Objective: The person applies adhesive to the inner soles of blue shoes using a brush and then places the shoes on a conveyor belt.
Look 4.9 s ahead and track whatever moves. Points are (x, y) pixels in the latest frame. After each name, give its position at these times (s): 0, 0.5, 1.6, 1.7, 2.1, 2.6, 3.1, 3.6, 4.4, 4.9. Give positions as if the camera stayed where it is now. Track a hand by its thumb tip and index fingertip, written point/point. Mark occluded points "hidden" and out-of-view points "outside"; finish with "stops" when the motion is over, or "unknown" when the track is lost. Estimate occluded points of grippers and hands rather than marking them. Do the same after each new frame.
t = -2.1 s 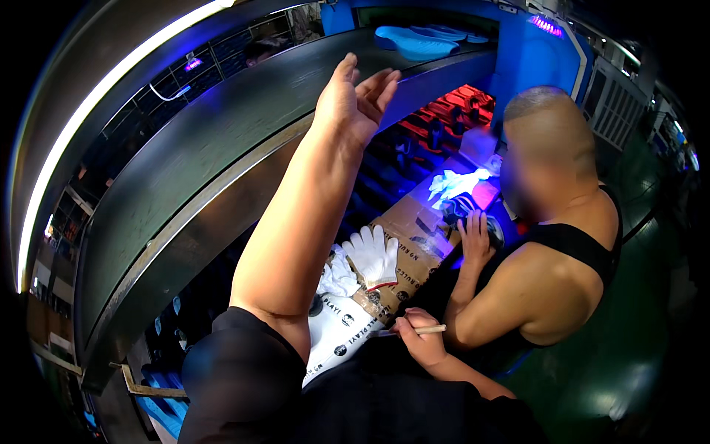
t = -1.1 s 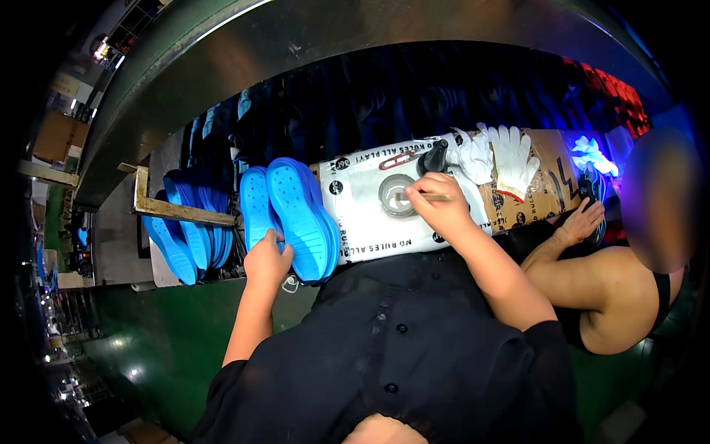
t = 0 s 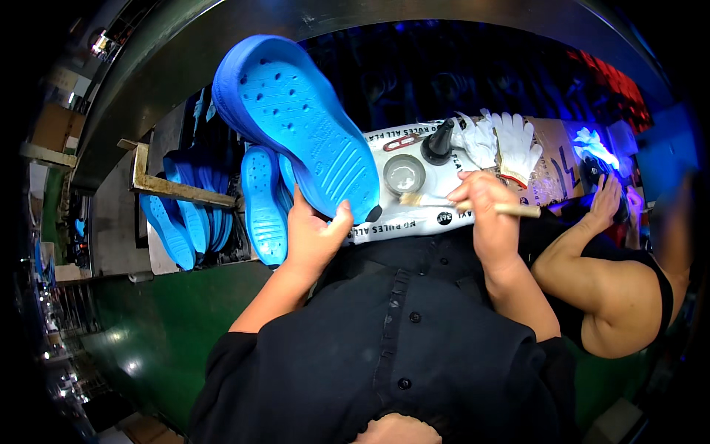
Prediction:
wooden-handled glue brush: (470, 205) (438, 226) (439, 234) (443, 236) (458, 239) (525, 229) (543, 240) (497, 213) (479, 208) (479, 211)
blue shoe sole: (300, 128) (326, 125) (304, 141) (304, 149) (335, 160) (445, 117) hidden hidden hidden hidden
blue shoe sole: (264, 204) (264, 204) (264, 204) hidden hidden hidden hidden (257, 203) (268, 213) (285, 152)
left hand: (345, 202)/(322, 170) (366, 213)/(352, 188) (365, 213)/(358, 190) (362, 213)/(356, 188) (368, 211)/(366, 191) (408, 225)/(411, 149) unknown
right hand: (471, 184)/(454, 198) (424, 212)/(424, 220) (415, 226)/(426, 229) (419, 227)/(430, 230) (434, 220)/(444, 229) (526, 207)/(511, 221) (544, 219)/(531, 229) (497, 197)/(484, 208) (480, 185)/(465, 205) (475, 186)/(458, 207)

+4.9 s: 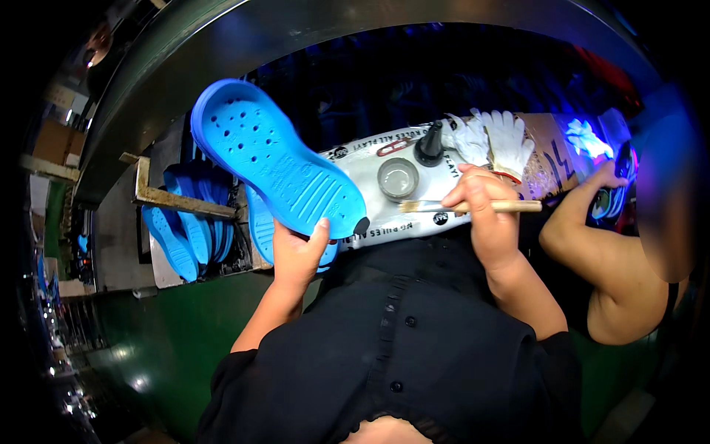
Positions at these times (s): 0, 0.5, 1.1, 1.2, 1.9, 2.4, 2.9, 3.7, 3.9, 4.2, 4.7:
wooden-handled glue brush: (470, 206) (445, 229) (439, 238) (444, 238) (449, 234) (514, 233) (539, 234) (483, 202) (492, 199) (437, 179) (431, 175)
blue shoe sole: (280, 161) (303, 127) (304, 133) (301, 134) (292, 134) (355, 74) hidden hidden hidden hidden hidden
blue shoe sole: (327, 253) (327, 253) (327, 253) (327, 253) (327, 253) (327, 253) (327, 253) (327, 253) (315, 203) (309, 203) (308, 198)
left hand: (325, 220)/(304, 197) (354, 217)/(333, 186) (358, 221)/(337, 190) (359, 220)/(338, 190) (368, 218)/(350, 195) (363, 194)/(344, 139) unknown
right hand: (464, 181)/(449, 204) (424, 215)/(433, 227) (419, 227)/(427, 234) (428, 227)/(435, 234) (430, 223)/(437, 228) (493, 211)/(492, 221) (536, 214)/(529, 225) (478, 188)/(473, 195) (483, 184)/(476, 192) (424, 174)/(431, 178) (412, 172)/(419, 175)

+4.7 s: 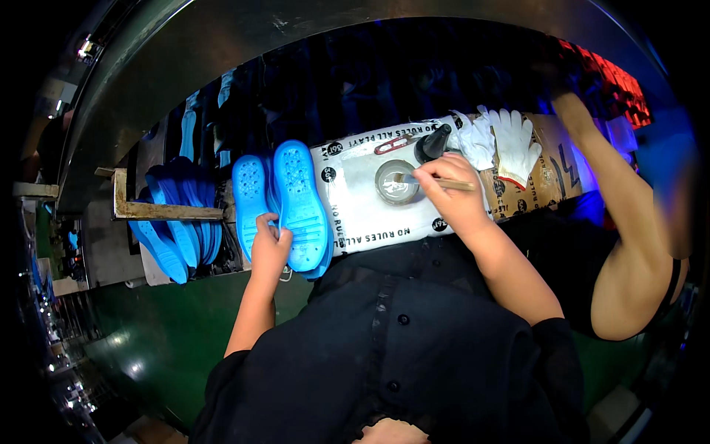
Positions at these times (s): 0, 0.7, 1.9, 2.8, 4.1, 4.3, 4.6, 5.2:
wooden-handled glue brush: (435, 182) (462, 227) (440, 244) hidden (518, 231) (488, 215) (478, 215) (442, 238)
blue shoe sole: (300, 205) (283, 138) (299, 132) (404, 198) hidden hidden hidden hidden
blue shoe sole: (252, 203) (252, 203) (252, 203) (252, 203) (262, 199) (252, 206) (245, 199) (308, 134)
left hand: (287, 229)/(277, 220) (341, 215)/(322, 188) (353, 224)/(348, 206) (358, 228)/(351, 202) (269, 189)/(251, 171) (250, 233)/(229, 218) (235, 227)/(244, 215) (348, 222)/(330, 194)
right hand: (414, 179)/(422, 181) (460, 209)/(445, 217) (416, 234)/(426, 239) (424, 236)/(435, 245) (515, 212)/(507, 223) (483, 200)/(475, 211) (469, 201)/(460, 212) (417, 222)/(421, 234)

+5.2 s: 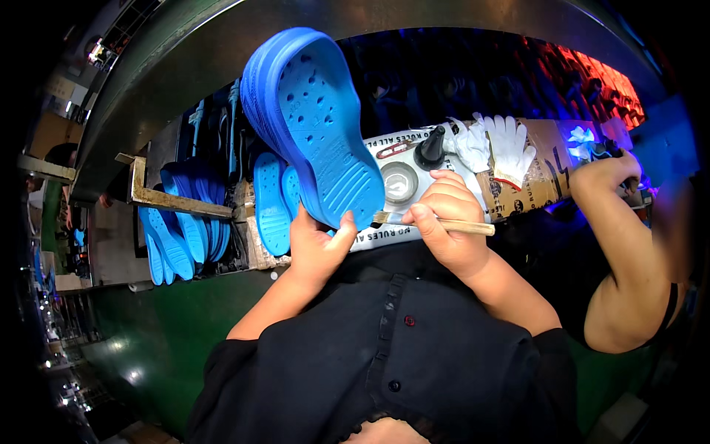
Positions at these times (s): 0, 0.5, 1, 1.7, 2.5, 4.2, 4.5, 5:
wooden-handled glue brush: (435, 223) (437, 230) (448, 230) (441, 234) (456, 241) (536, 238) (509, 223) (473, 197)
left hand: (349, 215)/(333, 189) (356, 216)/(337, 188) (356, 212)/(336, 183) (357, 207)/(337, 175) (365, 214)/(341, 180) (593, 90)/(598, 109) (301, 201)/(294, 185) (296, 232)/(283, 225)
right hand: (411, 208)/(416, 221) (414, 215)/(423, 225) (425, 219)/(428, 227) (420, 220)/(430, 226) (435, 224)/(438, 233) (533, 216)/(525, 229) (506, 205)/(498, 218) (464, 181)/(459, 193)

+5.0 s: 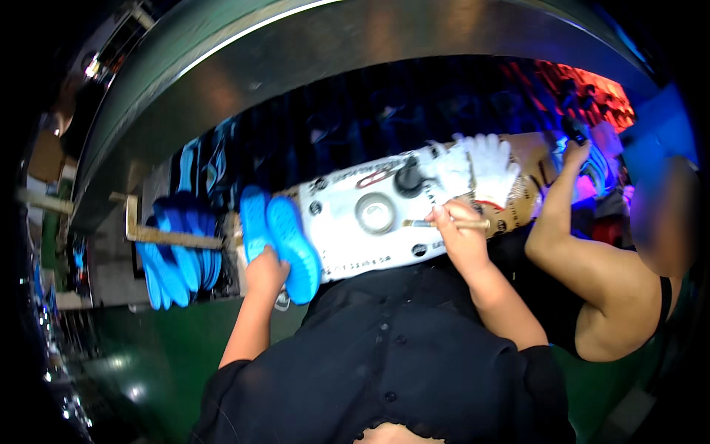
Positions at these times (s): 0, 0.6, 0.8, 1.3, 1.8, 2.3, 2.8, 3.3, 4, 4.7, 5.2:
wooden-handled glue brush: (447, 223) (401, 208) (400, 211) (412, 242) (403, 254) (397, 259) (390, 270) (431, 276) (504, 264) (475, 244) (462, 241)
blue shoe sole: (293, 248) (290, 249) (286, 243) (252, 187) (270, 180) (275, 180) (270, 198) (333, 219) (599, 69) hidden hidden
blue shoe sole: (256, 228) (256, 228) (256, 228) (256, 228) (256, 228) (256, 228) (256, 228) (256, 228) (256, 228) (256, 228) (239, 220)
left hand: (283, 262)/(271, 255) (298, 286)/(285, 279) (287, 272)/(296, 268) (316, 244)/(302, 221) (329, 250)/(316, 236) (330, 252)/(316, 237) (332, 252)/(323, 236) (334, 253)/(329, 240) (602, 83)/(584, 74) (244, 246)/(225, 238) (244, 254)/(249, 247)
right hand: (436, 209)/(433, 219) (384, 204)/(392, 209) (388, 205)/(395, 211) (404, 224)/(396, 236) (387, 239)/(390, 249) (376, 250)/(387, 255) (366, 263)/(378, 265) (378, 254)/(391, 261) (496, 243)/(490, 255) (471, 227)/(463, 238) (459, 221)/(447, 238)

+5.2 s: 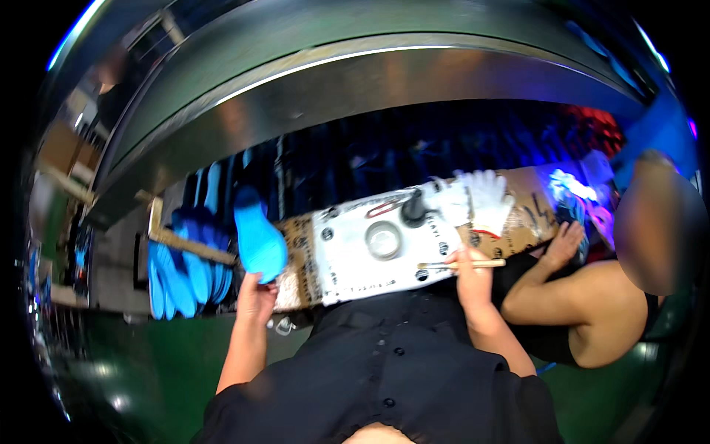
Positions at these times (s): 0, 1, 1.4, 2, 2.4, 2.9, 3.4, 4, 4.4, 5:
wooden-handled glue brush: (461, 264) (412, 275) (410, 282) (419, 284) (445, 294) (509, 285) (501, 277) (293, 249) (238, 276) (244, 271)
blue shoe sole: (259, 235) (302, 207) (309, 209) (293, 212) (352, 235) (594, 156) (611, 40) hidden hidden hidden
stack of blue shoe soles: (193, 261) (193, 261) (193, 261) (193, 261) (193, 261) (193, 261) (193, 261) (193, 261) (189, 271) (197, 277)
left hand: (257, 270)/(261, 264) (342, 272)/(334, 255) (344, 273)/(337, 256) (345, 272)/(336, 250) (344, 269)/(343, 252) (531, 215)/(534, 190) (449, 146)/(460, 148) (177, 304)/(170, 308) (177, 288)/(181, 287) (184, 289)/(189, 277)
right hand: (459, 246)/(448, 262) (391, 264)/(399, 274) (390, 273)/(399, 277) (399, 274)/(404, 283) (407, 274)/(417, 283) (494, 263)/(490, 274) (495, 258)/(484, 271) (287, 251)/(275, 250) (224, 292)/(237, 268) (224, 287)/(245, 273)

